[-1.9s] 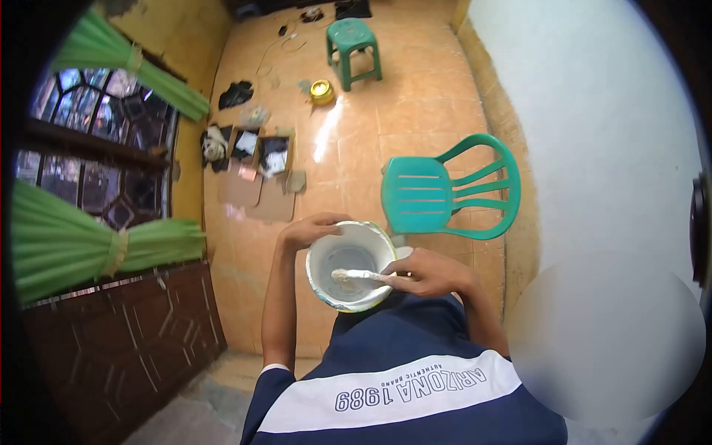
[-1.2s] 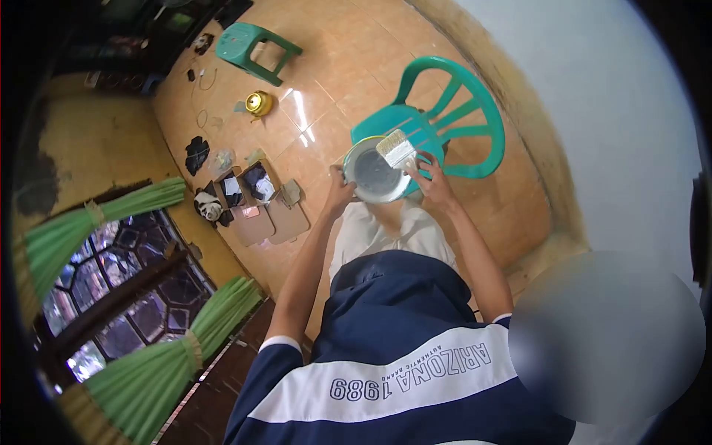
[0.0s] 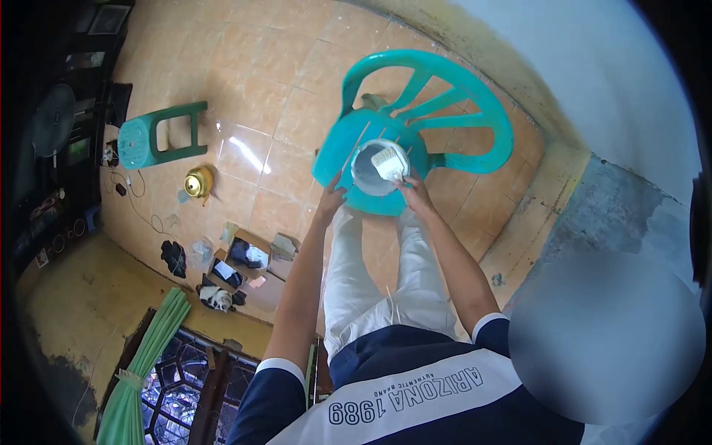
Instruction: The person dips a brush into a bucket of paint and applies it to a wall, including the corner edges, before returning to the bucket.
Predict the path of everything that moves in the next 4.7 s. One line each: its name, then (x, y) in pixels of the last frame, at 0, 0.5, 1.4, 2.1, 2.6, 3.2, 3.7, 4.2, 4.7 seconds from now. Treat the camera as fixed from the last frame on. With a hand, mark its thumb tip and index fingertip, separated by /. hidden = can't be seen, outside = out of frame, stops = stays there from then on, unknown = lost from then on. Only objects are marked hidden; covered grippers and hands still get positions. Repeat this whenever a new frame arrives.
wide paintbrush: (393, 170) (419, 223) (529, 330) (573, 300) (641, 290) (661, 302) (661, 289) (674, 305) (670, 298)
left hand: (346, 188)/(339, 171) (345, 236)/(350, 227) (561, 298)/(553, 294) (614, 262)/(605, 262) (645, 208)/(636, 208) (649, 252)/(643, 253) (650, 238)/(644, 239) (651, 235)/(644, 235) (653, 233)/(647, 232)
right hand: (394, 182)/(394, 181) (421, 236)/(415, 241) (527, 335)/(522, 326) (569, 308)/(570, 296) (641, 291)/(639, 287) (661, 299)/(658, 301) (661, 285)/(659, 289) (674, 301)/(673, 303) (670, 295)/(668, 298)

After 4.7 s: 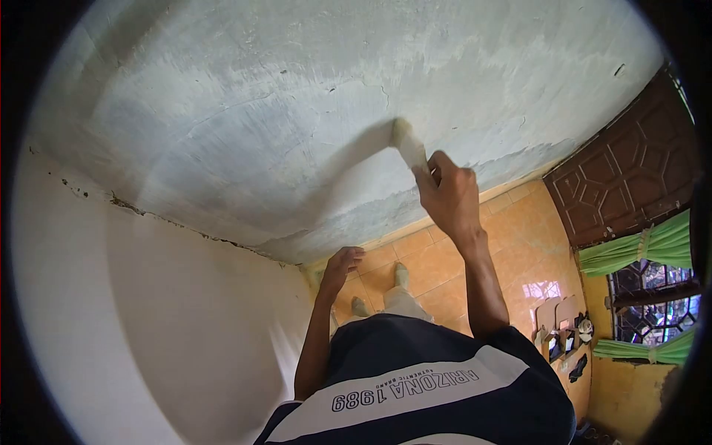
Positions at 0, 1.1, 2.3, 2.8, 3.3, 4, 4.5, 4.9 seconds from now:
wide paintbrush: (413, 150) (410, 154) (450, 119) (408, 203) (420, 143) (460, 109) (405, 195) (463, 60)
left hand: (352, 250)/(362, 253) (345, 255)/(356, 256) (349, 260)/(358, 261) (343, 263)/(352, 262) (346, 270)/(354, 269) (347, 270)/(356, 269) (338, 271)/(347, 270) (344, 269)/(353, 268)
right hand: (420, 171)/(432, 176) (415, 182)/(423, 181) (447, 156)/(449, 147) (419, 212)/(422, 215) (430, 174)/(436, 158) (460, 153)/(466, 133) (417, 212)/(420, 217) (473, 112)/(477, 94)

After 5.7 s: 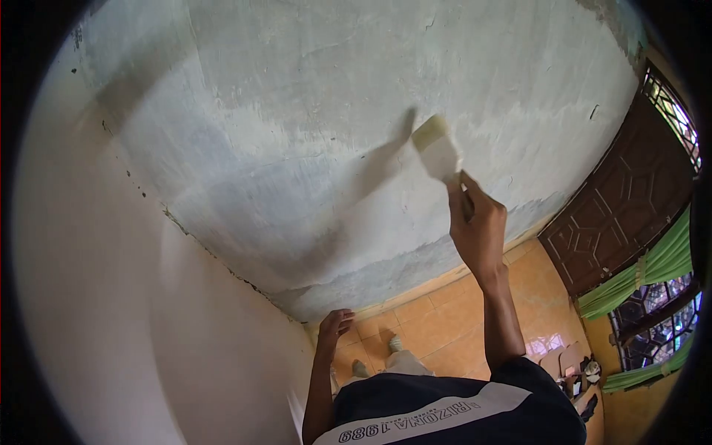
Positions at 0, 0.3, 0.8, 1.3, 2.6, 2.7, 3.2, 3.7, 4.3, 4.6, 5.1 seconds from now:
wide paintbrush: (442, 158) (409, 210) (427, 150) (401, 229) (400, 305) (413, 307) (420, 241) (419, 207) (437, 157) (411, 185) (407, 232)
left hand: (340, 312)/(349, 312) (337, 310)/(346, 309) (340, 313)/(349, 313) (333, 323)/(343, 323) (402, 320)/(401, 316) (419, 318)/(415, 313) (431, 261)/(421, 252) (426, 233)/(421, 209) (440, 190)/(428, 167) (419, 222)/(417, 190) (417, 251)/(409, 232)
right hand: (454, 188)/(458, 177) (414, 234)/(420, 230) (436, 186)/(438, 177) (416, 244)/(418, 247) (416, 321)/(417, 318) (431, 323)/(430, 320) (475, 326)/(469, 324) (477, 307)/(470, 306) (463, 306)/(456, 308) (461, 302)/(455, 304) (448, 306)/(443, 308)

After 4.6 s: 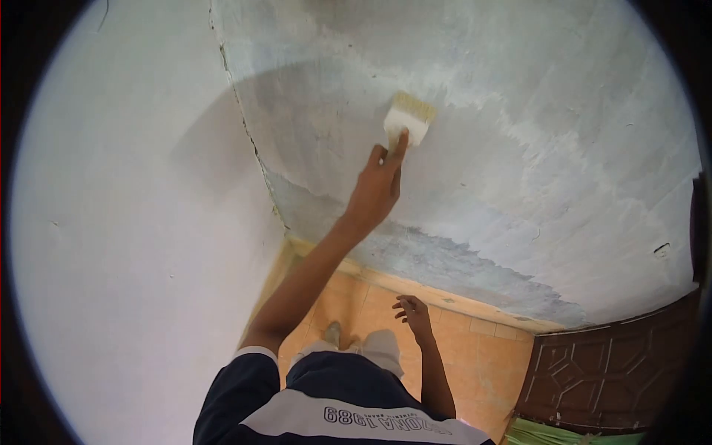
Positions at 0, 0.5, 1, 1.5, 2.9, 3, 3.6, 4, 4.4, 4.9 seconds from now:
wide paintbrush: (406, 127) (386, 176) (402, 75) (382, 213) (382, 178) (388, 166) (395, 146) (389, 186) (417, 118) (381, 215)
left hand: (396, 168)/(407, 132) (382, 199)/(388, 178) (395, 110)/(402, 77) (379, 229)/(385, 209) (383, 193)/(385, 190) (387, 184)/(390, 181) (388, 167)/(398, 180) (390, 196)/(399, 204) (413, 147)/(420, 160) (379, 225)/(384, 240)
right hand: (403, 300)/(398, 299) (390, 294)/(385, 294) (393, 286)/(388, 285) (390, 295)/(385, 295) (392, 304)/(386, 304) (392, 303)/(387, 303) (392, 298)/(386, 299) (390, 299)/(385, 299) (390, 303)/(384, 302) (394, 308)/(390, 307)

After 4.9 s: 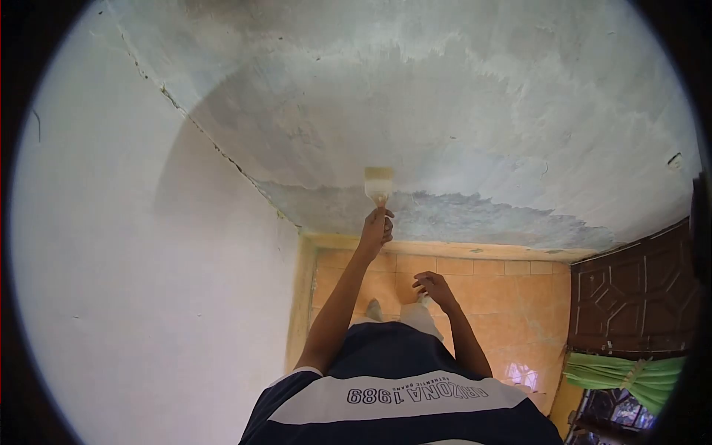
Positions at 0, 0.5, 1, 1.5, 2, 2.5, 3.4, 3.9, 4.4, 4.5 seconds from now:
wide paintbrush: (379, 191) (375, 138) (385, 219) (414, 179) (441, 219) (443, 195) (447, 185) (442, 205) (453, 179) (453, 185)
left hand: (380, 202)/(389, 215) (374, 161)/(394, 174) (385, 220)/(392, 229) (415, 194)/(427, 206) (437, 235)/(442, 235) (387, 261)/(384, 261) (355, 229)/(363, 240) (378, 231)/(386, 240) (367, 249)/(376, 254) (366, 250)/(374, 255)
right hand: (420, 279)/(416, 279) (422, 278)/(416, 278) (419, 279)/(415, 278) (428, 271)/(420, 272) (438, 252)/(431, 252) (448, 214)/(440, 225) (446, 202)/(438, 208) (445, 219)/(445, 218) (455, 198)/(454, 199) (456, 203)/(455, 205)

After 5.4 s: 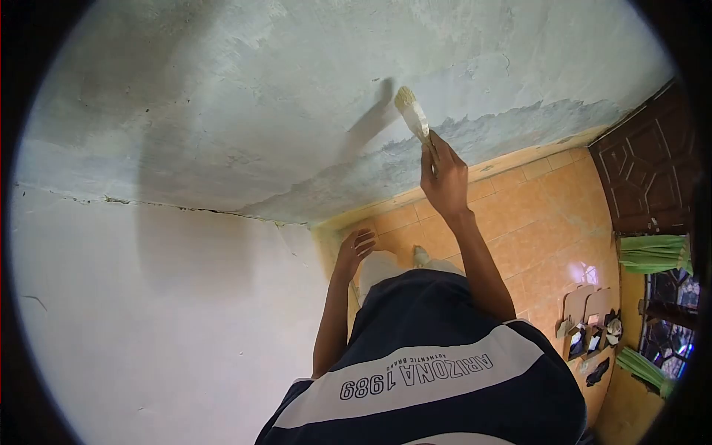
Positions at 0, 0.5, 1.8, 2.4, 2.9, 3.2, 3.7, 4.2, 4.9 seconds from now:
wide paintbrush: (416, 119) (411, 152) (402, 143) (403, 138) (402, 121) (407, 147) (401, 152) (397, 109) (396, 118)
right hand: (425, 150)/(427, 133) (420, 169)/(420, 163) (413, 163)/(414, 151) (414, 160)/(416, 148) (412, 147)/(415, 132) (417, 166)/(419, 160) (408, 164)/(409, 170) (405, 130)/(399, 144) (403, 131)/(402, 143)

